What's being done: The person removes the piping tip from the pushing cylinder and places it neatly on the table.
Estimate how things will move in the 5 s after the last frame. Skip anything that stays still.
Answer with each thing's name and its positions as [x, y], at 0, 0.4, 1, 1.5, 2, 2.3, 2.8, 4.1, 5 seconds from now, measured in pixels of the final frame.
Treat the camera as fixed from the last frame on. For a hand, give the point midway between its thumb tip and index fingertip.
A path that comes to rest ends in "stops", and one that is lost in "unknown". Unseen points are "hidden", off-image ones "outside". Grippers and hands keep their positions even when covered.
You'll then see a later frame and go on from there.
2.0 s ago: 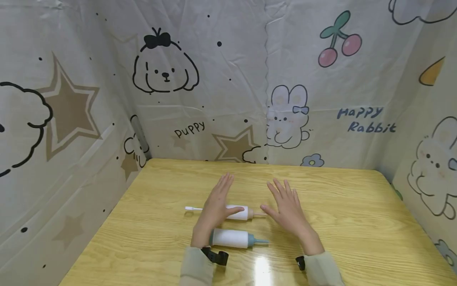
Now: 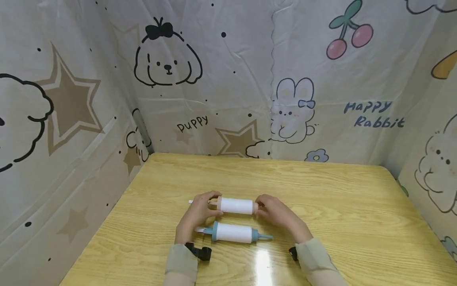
white piping cylinder with pink plunger: [235, 206] [236, 201] [243, 198] [257, 199] [270, 199] stops
pink screw ring: [255, 207] [256, 202] [263, 200] [279, 201] [291, 202] stops
pink piping tip: hidden [264, 203] [272, 200] [287, 202] [300, 203] stops
left hand: [223, 202] [222, 196] [228, 194] [242, 194] [253, 195] stops
right hand: [254, 207] [254, 202] [261, 199] [276, 200] [288, 201] [291, 201] [292, 198] [288, 201] [292, 204]

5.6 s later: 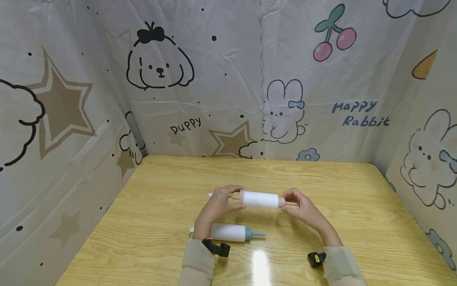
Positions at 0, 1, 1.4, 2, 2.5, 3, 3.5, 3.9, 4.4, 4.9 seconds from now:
white piping cylinder with pink plunger: [259, 199] [259, 199] [258, 199] [258, 199] [256, 199] [253, 198] [250, 205] [250, 208] stops
left hand: [244, 196] [243, 195] [243, 196] [242, 196] [241, 195] [238, 194] [236, 199] [236, 203] stops

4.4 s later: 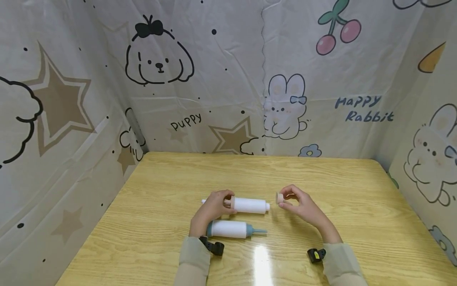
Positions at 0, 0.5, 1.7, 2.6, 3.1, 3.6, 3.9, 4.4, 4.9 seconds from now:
pink screw ring: [279, 198] [279, 199] [274, 199] [265, 202] [263, 198] stops
pink piping tip: [288, 197] [289, 197] [283, 199] [275, 202] [268, 201] [261, 200] [257, 200] stops
left hand: [236, 201] [236, 200] [251, 195] [263, 201] [260, 198] stops
right hand: [277, 198] [277, 198] [272, 199] [264, 203] [270, 204] [271, 203] [267, 204] [267, 204] [264, 199]

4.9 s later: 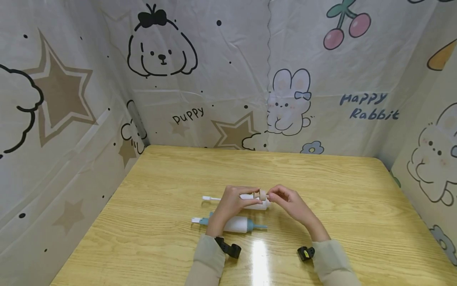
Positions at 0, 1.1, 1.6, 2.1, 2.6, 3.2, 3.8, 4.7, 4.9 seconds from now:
pink screw ring: [263, 195] [274, 193] [292, 196] [307, 198] [320, 200] [317, 201] [317, 209] [321, 212] [320, 212]
pink piping tip: [258, 195] [262, 194] [270, 193] [280, 196] [288, 198] [291, 198] [293, 200] [300, 208] [299, 209]
left hand: [259, 195] [259, 193] [266, 193] [278, 195] [286, 196] [288, 197] [291, 199] [299, 205] [298, 206]
right hand: [266, 195] [273, 193] [289, 194] [305, 197] [316, 199] [314, 200] [314, 208] stops

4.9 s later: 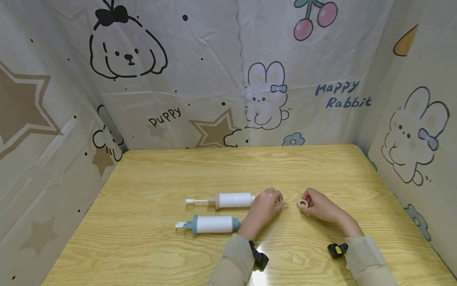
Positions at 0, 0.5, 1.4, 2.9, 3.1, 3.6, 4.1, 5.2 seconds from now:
white piping cylinder with blue ends: [215, 224] [215, 224] [215, 224] [215, 224] [215, 224] [210, 225] [211, 225] [236, 218]
left hand: [281, 200] [277, 203] [275, 204] [221, 207] [210, 211] [197, 219] [196, 221] [218, 214]
right hand: [297, 203] [298, 204] [298, 203] [251, 207] [241, 214] [235, 223] [235, 223] [260, 214]

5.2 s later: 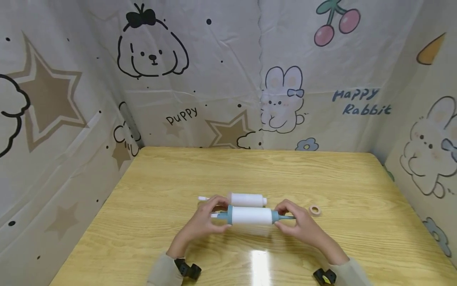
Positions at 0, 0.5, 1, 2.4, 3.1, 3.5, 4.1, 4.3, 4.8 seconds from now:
white piping cylinder with blue ends: [252, 216] [266, 217] [265, 216] [261, 214] stops
left hand: [231, 213] [243, 214] [243, 213] [240, 211] stops
right hand: [273, 216] [286, 217] [286, 214] [282, 215] [281, 213] [280, 214] [281, 211] [281, 213] [279, 214]

